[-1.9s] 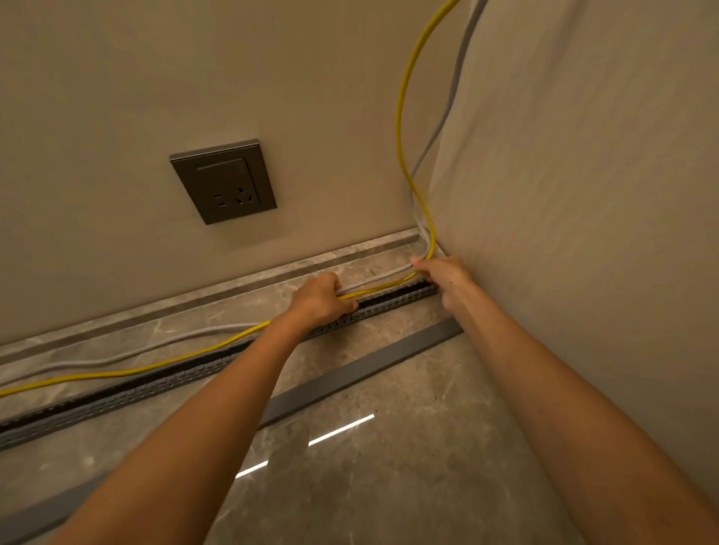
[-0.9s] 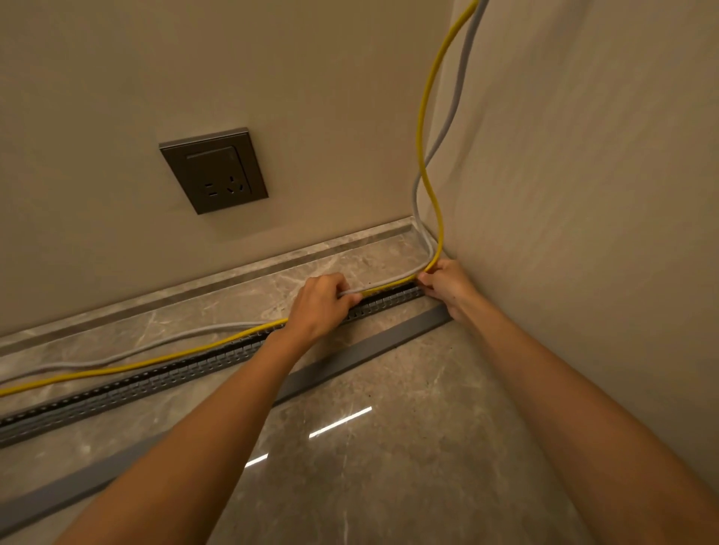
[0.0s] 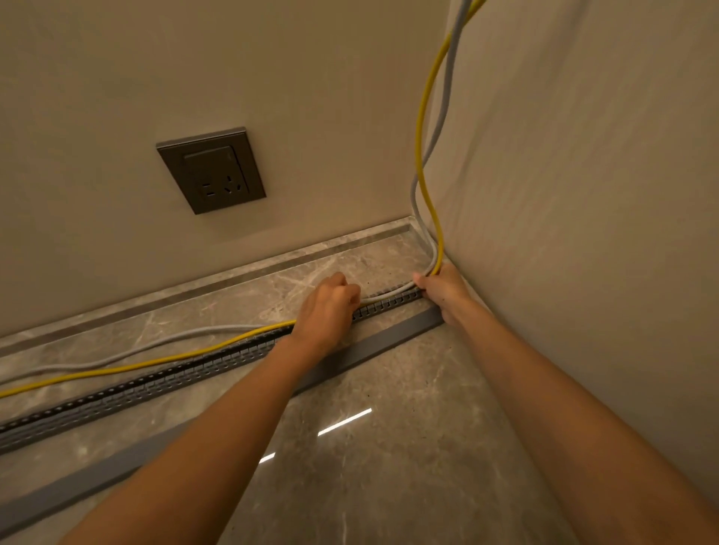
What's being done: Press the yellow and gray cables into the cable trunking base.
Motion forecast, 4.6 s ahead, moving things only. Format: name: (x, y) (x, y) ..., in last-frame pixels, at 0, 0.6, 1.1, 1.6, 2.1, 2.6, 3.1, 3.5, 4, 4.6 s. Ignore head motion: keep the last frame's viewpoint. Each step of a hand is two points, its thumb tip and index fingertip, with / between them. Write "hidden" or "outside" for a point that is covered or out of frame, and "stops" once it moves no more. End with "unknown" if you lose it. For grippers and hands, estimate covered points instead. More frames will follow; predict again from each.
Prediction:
yellow cable: (283, 325) (292, 322) (284, 324) (325, 315) (303, 322) (305, 325) (210, 359) (243, 349) (246, 348) (295, 329)
gray cable: (384, 296) (387, 296) (380, 301) (343, 305) (305, 315) (308, 317) (313, 324) (240, 341) (243, 341) (187, 353)
slotted gray trunking base: (213, 362) (214, 363) (204, 368) (160, 390) (136, 395) (118, 408) (130, 404) (147, 401) (168, 394) (136, 408)
left hand: (352, 294)/(350, 301) (332, 346)/(336, 334) (347, 333)/(351, 323) (305, 312)/(293, 318) (283, 324)/(277, 319) (282, 326)/(278, 319) (274, 326)/(284, 324) (309, 330)/(312, 319) (308, 327)/(312, 316) (268, 327)/(271, 319)
right hand: (412, 274)/(415, 273) (420, 275)/(426, 273) (428, 273)/(432, 273) (409, 281)/(424, 266) (328, 307)/(329, 305) (332, 310)/(337, 310) (337, 307)/(340, 312) (365, 315)/(358, 301) (401, 301)/(401, 284) (342, 309)/(335, 288)

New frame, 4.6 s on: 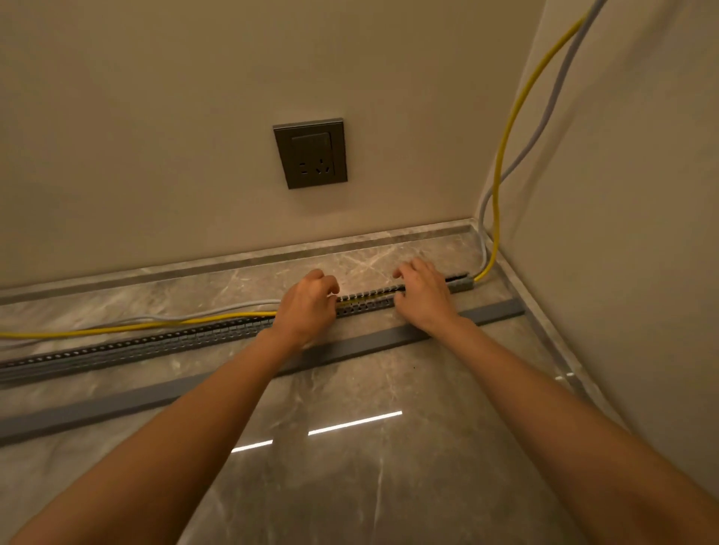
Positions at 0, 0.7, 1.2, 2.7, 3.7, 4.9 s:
yellow cable: (354, 299) (283, 314) (200, 326) (109, 343) (111, 343) (125, 345)
gray cable: (264, 302) (286, 311) (289, 316) (221, 325) (210, 334) (124, 339)
slotted gray trunking base: (225, 334) (156, 346) (158, 348) (218, 336) (100, 360) (106, 359)
left hand: (332, 292)/(334, 287) (261, 306)/(263, 303) (264, 315)/(269, 307) (201, 334)/(195, 320) (175, 351)/(177, 344) (114, 347)/(104, 345)
right hand: (398, 288)/(394, 270) (309, 307)/(306, 306) (318, 316)/(309, 307) (248, 326)/(244, 312) (244, 338)/(241, 336) (137, 342)/(142, 333)

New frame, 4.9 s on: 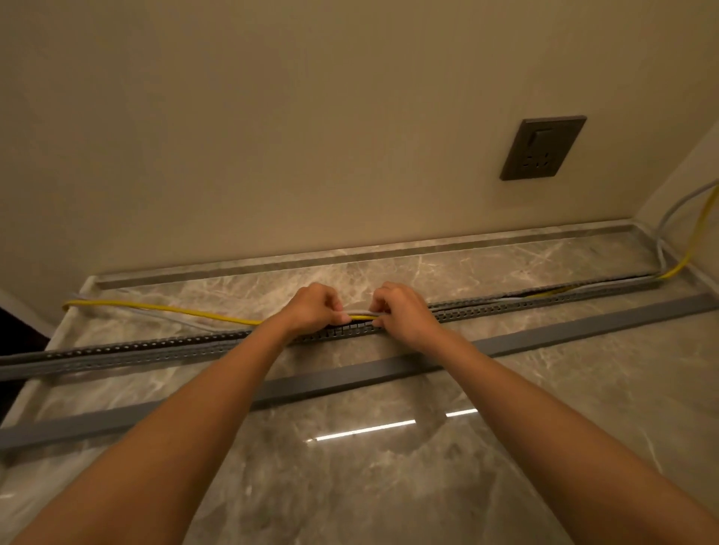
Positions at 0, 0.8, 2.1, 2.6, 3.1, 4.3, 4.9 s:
yellow cable: (359, 318) (278, 331) (252, 329) (180, 323) (186, 324) (154, 316) (150, 328)
gray cable: (358, 312) (364, 324) (351, 318) (348, 317) (293, 325) (156, 322) (240, 325)
slotted gray trunking base: (343, 330) (363, 326) (349, 324) (348, 321) (316, 324) (296, 327) (278, 326)
left hand: (348, 319)/(341, 316) (340, 321)/(341, 313) (210, 378)/(201, 354) (228, 329)/(235, 324) (238, 326)/(240, 319) (134, 324)/(137, 310) (126, 318)/(125, 317)
right hand: (373, 316)/(372, 308) (390, 324)/(377, 305) (277, 324)/(272, 317) (284, 321)/(280, 322) (329, 358)/(336, 339) (177, 334)/(175, 309) (180, 325)/(186, 318)

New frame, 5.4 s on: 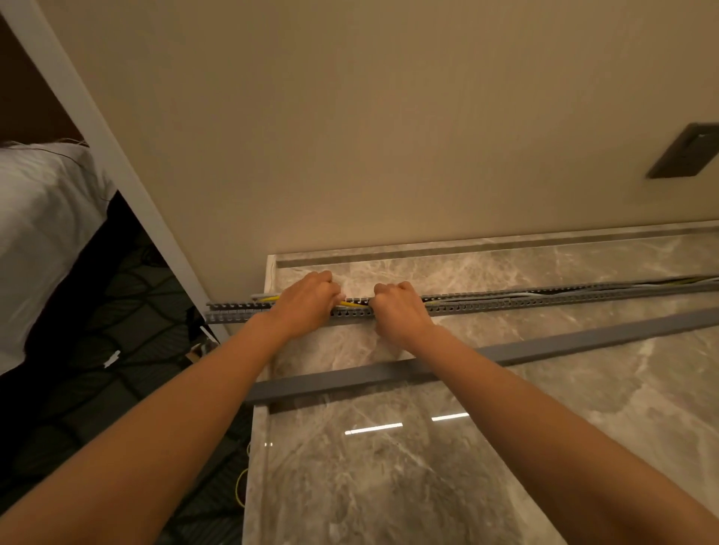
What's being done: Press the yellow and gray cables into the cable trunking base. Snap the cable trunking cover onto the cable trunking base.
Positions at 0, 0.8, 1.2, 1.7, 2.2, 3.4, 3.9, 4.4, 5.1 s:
yellow cable: (352, 305) (367, 303) (370, 302) (365, 302) (366, 301) (350, 300) (434, 295) outside outside
gray cable: (449, 301) (260, 297) (251, 292) (244, 296) (250, 298) (334, 306) (369, 305) outside outside
slotted gray trunking base: (489, 301) (466, 309) (463, 309) (459, 305) (454, 303) (480, 295) (492, 295) (457, 293) (457, 293)
smooth gray trunking cover: (506, 353) (506, 353) (506, 353) (506, 353) (506, 353) (506, 353) (506, 353) (506, 349) (503, 331)
left hand: (341, 290)/(330, 299) (255, 281)/(261, 313) (246, 264)/(232, 295) (228, 272)/(219, 290) (231, 295)/(219, 298) (295, 300)/(305, 295) (325, 298)/(335, 294) (499, 372)/(470, 342) (549, 325)/(542, 321)
right hand: (380, 303)/(375, 302) (269, 312)/(273, 298) (273, 306)/(271, 296) (274, 306)/(272, 305) (270, 301)/(271, 304) (365, 312)/(355, 297) (406, 326)/(388, 298) (533, 343)/(506, 334) (572, 328)/(561, 324)

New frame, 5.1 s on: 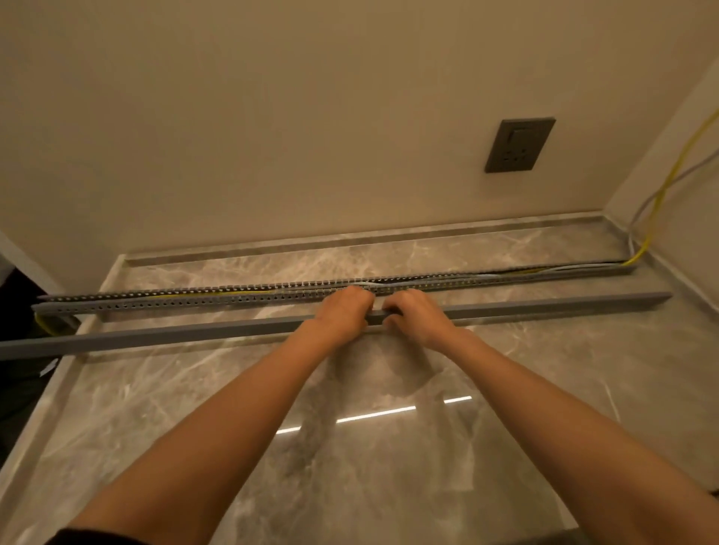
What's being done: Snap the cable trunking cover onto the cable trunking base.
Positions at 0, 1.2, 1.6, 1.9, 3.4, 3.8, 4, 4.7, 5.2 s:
slotted gray trunking base: (348, 288) (348, 288) (348, 288) (376, 296) (381, 297) (383, 298) (383, 297) (385, 301) (384, 303)
smooth gray trunking cover: (337, 321) (454, 296) (471, 293) (476, 290) (489, 278) (491, 282) (491, 279) (493, 288) (494, 289)
left hand: (360, 314)/(360, 310) (555, 287)/(543, 277) (586, 283)/(577, 266) (600, 269)/(595, 262) (604, 260)/(606, 247) (614, 259)/(610, 251) (611, 256)/(602, 256) (611, 272)/(602, 257) (617, 273)/(602, 268)
right hand: (388, 316)/(384, 313) (595, 282)/(578, 276) (640, 279)/(623, 260) (650, 275)/(627, 258) (625, 265)/(620, 257) (624, 269)/(616, 255) (627, 265)/(620, 258) (628, 276)/(619, 264) (632, 277)/(625, 268)

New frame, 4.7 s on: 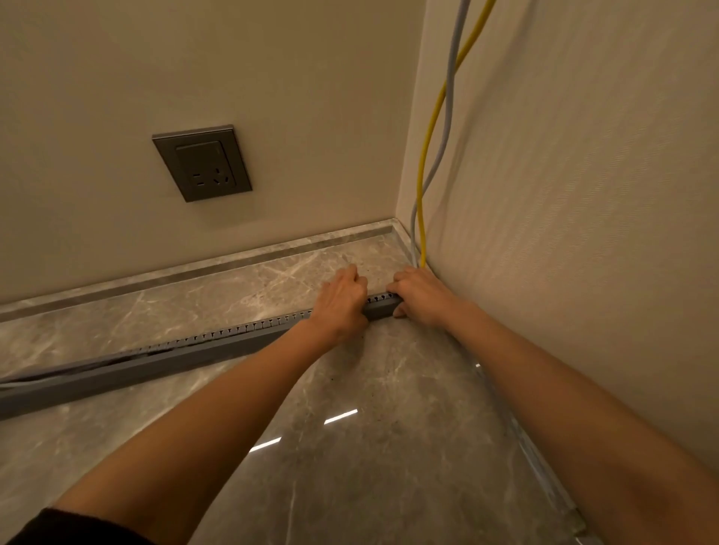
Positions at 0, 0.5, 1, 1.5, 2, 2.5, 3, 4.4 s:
slotted gray trunking base: (213, 336) (215, 338) (195, 343) (192, 338) (174, 345) (168, 346) (156, 349) (237, 329)
smooth gray trunking cover: (208, 353) (210, 354) (175, 361) (183, 355) (162, 361) (149, 363) (136, 366) (221, 347)
left hand: (363, 308)/(359, 287) (371, 308)/(363, 300) (321, 335)/(315, 315) (326, 326)/(317, 308) (297, 328)/(290, 314) (283, 335)/(275, 323) (271, 346)/(264, 326) (200, 352)/(197, 338)
right hand: (390, 308)/(389, 289) (393, 308)/(393, 295) (340, 332)/(345, 313) (343, 325)/(346, 305) (308, 332)/(318, 317) (302, 330)/(315, 326) (286, 341)/(297, 316) (238, 350)/(251, 332)

